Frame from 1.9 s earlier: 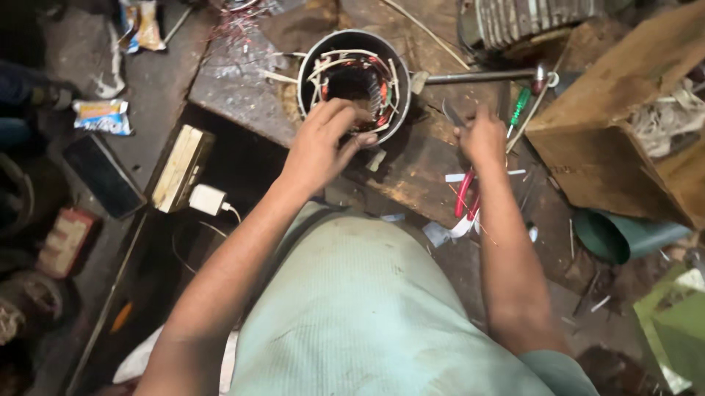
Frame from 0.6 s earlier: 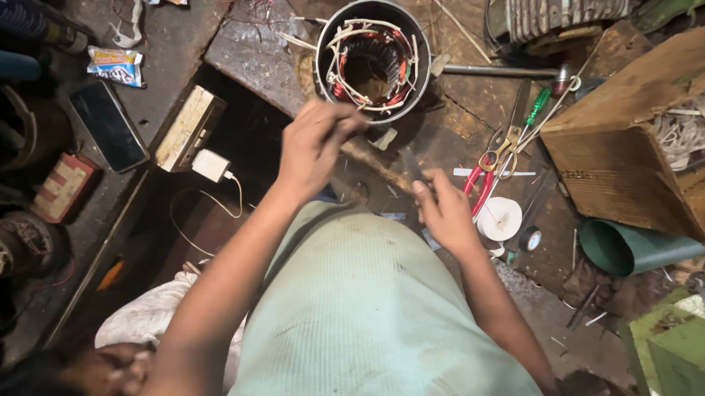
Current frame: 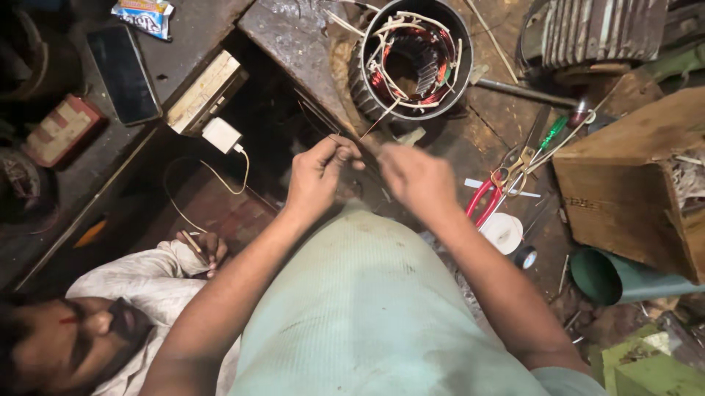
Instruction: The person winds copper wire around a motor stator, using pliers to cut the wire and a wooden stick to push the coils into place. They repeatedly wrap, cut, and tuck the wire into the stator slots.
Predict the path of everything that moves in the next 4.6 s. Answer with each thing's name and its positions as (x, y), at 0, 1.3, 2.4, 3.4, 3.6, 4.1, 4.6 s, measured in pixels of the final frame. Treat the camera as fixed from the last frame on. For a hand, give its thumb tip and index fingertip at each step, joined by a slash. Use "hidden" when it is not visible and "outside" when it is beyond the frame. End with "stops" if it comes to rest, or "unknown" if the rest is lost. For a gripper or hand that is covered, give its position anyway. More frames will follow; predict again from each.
flat steel scraping blade: (371, 152) (366, 147) (370, 146) (356, 143) (365, 143) stops
left hand: (348, 147)/(355, 152) (340, 178)/(352, 143) (340, 183)/(352, 142) (350, 151)/(346, 144) (345, 158)/(345, 137) (348, 159)/(349, 143) (341, 183)/(344, 146)

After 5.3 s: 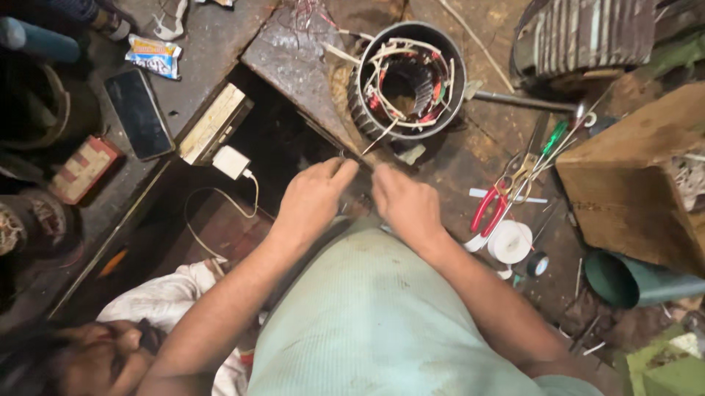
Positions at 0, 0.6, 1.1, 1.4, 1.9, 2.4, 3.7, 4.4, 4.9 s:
flat steel scraping blade: (366, 165) (357, 158) (360, 160) (367, 156) (373, 155) (376, 149) (380, 155) (478, 159) (477, 120)
left hand: (336, 186)/(349, 165) (333, 182)/(350, 161) (343, 181)/(345, 169) (327, 182)/(348, 163) (352, 179)/(360, 174) (338, 182)/(346, 165) (333, 181)/(347, 166) (373, 203)/(359, 174) (401, 150)/(343, 93)
right hand: (376, 177)/(381, 171) (378, 175)/(381, 168) (368, 180)/(373, 173) (374, 171)/(385, 174) (385, 166)/(390, 161) (371, 170)/(381, 171) (375, 171)/(382, 172) (467, 163)/(476, 155) (463, 119)/(481, 96)

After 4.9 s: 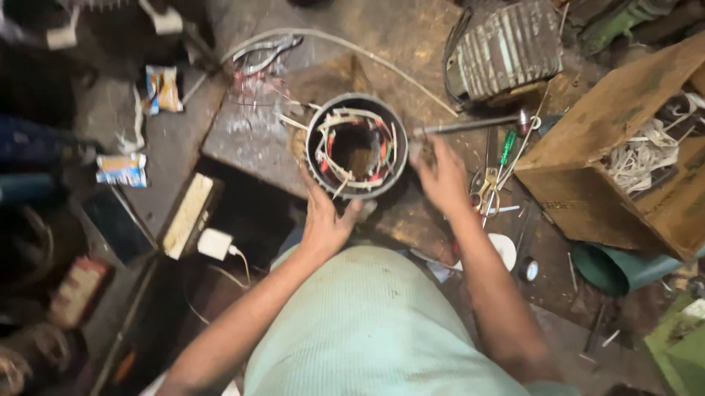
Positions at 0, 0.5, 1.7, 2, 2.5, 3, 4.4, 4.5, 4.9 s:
motor stator with copper windings: (356, 146) (384, 119) stops
flat steel scraping blade: (427, 154) (397, 193) (366, 192) (359, 200) (360, 193) (353, 192) (362, 193) (358, 193) (345, 187)
left hand: (364, 201)/(299, 162) (348, 88)/(355, 68) (319, 218)/(326, 206) (320, 216)/(326, 204) (329, 221)/(330, 195) (328, 219)/(326, 199) (320, 213)/(323, 199) (326, 213)/(328, 200) (328, 213)/(334, 196)
right hand: (414, 156)/(425, 132) (388, 195)/(401, 189) (370, 207)/(371, 196) (371, 208)/(370, 196) (373, 204)/(372, 187) (361, 207)/(357, 187) (368, 199)/(369, 187) (361, 207)/(362, 193) (369, 203)/(371, 189)

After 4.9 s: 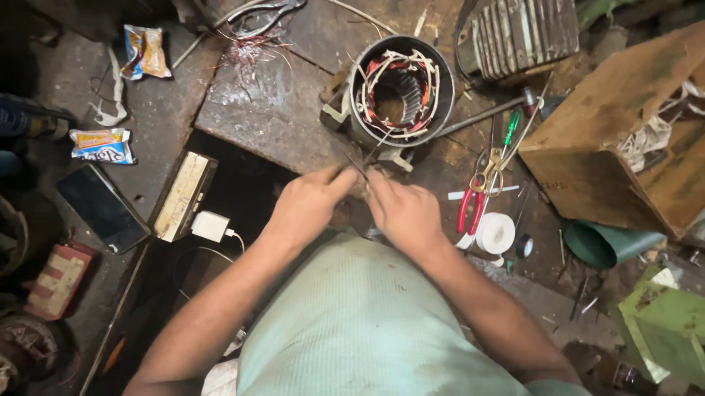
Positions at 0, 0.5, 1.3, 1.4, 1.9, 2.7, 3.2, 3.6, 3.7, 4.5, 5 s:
flat steel scraping blade: (357, 166) (349, 177) (353, 174) (391, 144) (383, 160) (373, 171) (375, 169) (368, 173) (388, 142) (369, 170) (348, 172)
left hand: (341, 193)/(348, 176) (346, 187)/(342, 177) (352, 190)/(354, 185) (348, 175)/(349, 168) (336, 195)/(341, 176) (334, 191)/(338, 178) (335, 197)/(341, 179) (350, 190)/(343, 173) (350, 180)/(346, 170) (342, 194)/(346, 171) (343, 187)/(339, 171)
right hand: (382, 184)/(384, 169) (364, 194)/(368, 181) (368, 187)/(373, 180) (383, 176)/(387, 167) (376, 179)/(381, 179) (370, 183)/(379, 181) (372, 178)/(383, 175) (373, 176)/(380, 174) (380, 170)/(390, 173) (375, 175)/(383, 173) (363, 185)/(366, 176)

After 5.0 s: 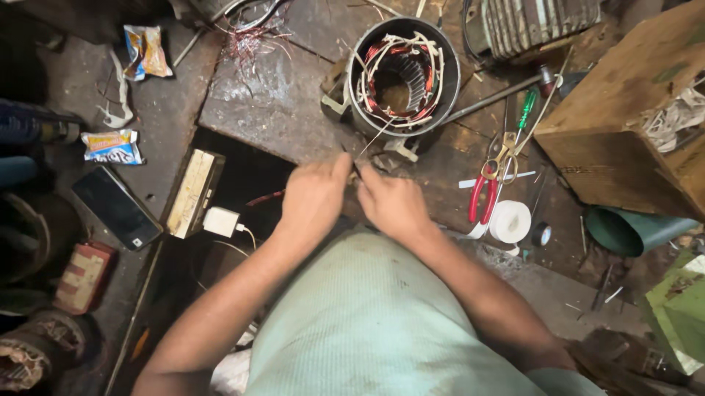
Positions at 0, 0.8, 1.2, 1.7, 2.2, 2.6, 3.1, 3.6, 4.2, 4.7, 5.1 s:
motor stator with copper windings: (404, 78) (404, 78) (400, 84) (388, 103) stops
flat steel scraping blade: (352, 163) (444, 185) (458, 157) stops
left hand: (348, 179)/(343, 163) (310, 117)/(299, 100) (342, 122)/(324, 110) (366, 187)/(345, 169) (416, 161)/(411, 146) (398, 164)/(399, 152) (402, 153)/(412, 144) (410, 155)/(414, 152) (412, 155)/(417, 149) stops
right hand: (368, 176)/(372, 167) (439, 194)/(441, 189) (401, 175)/(419, 151) (452, 140)/(463, 128) (408, 183)/(404, 181) (411, 189)/(409, 185) (385, 193)/(389, 189) (421, 180)/(426, 161) (428, 187)/(435, 169) (424, 170)/(417, 173) (415, 167)/(422, 164)

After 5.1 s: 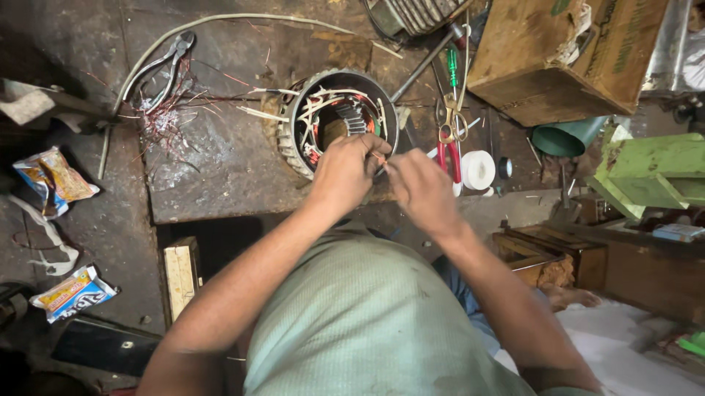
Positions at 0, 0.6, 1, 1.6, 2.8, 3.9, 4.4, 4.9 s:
red-handled pliers: (448, 153) (448, 153) (448, 153) (448, 153) (448, 153) (443, 176) (397, 179) (384, 169)
left hand: (379, 158)/(384, 149) (381, 161)/(384, 150) (381, 161)/(384, 151) (382, 162)/(384, 151) (383, 162)/(385, 152) (390, 178)/(374, 171) (379, 183)/(371, 177) (379, 182)/(370, 172)
right hand: (388, 167)/(392, 162) (398, 180)/(395, 158) (410, 175)/(403, 175) (409, 186)/(409, 180) (391, 179)/(399, 163) (444, 197)/(437, 186) (418, 195)/(402, 182) (404, 185)/(389, 179)

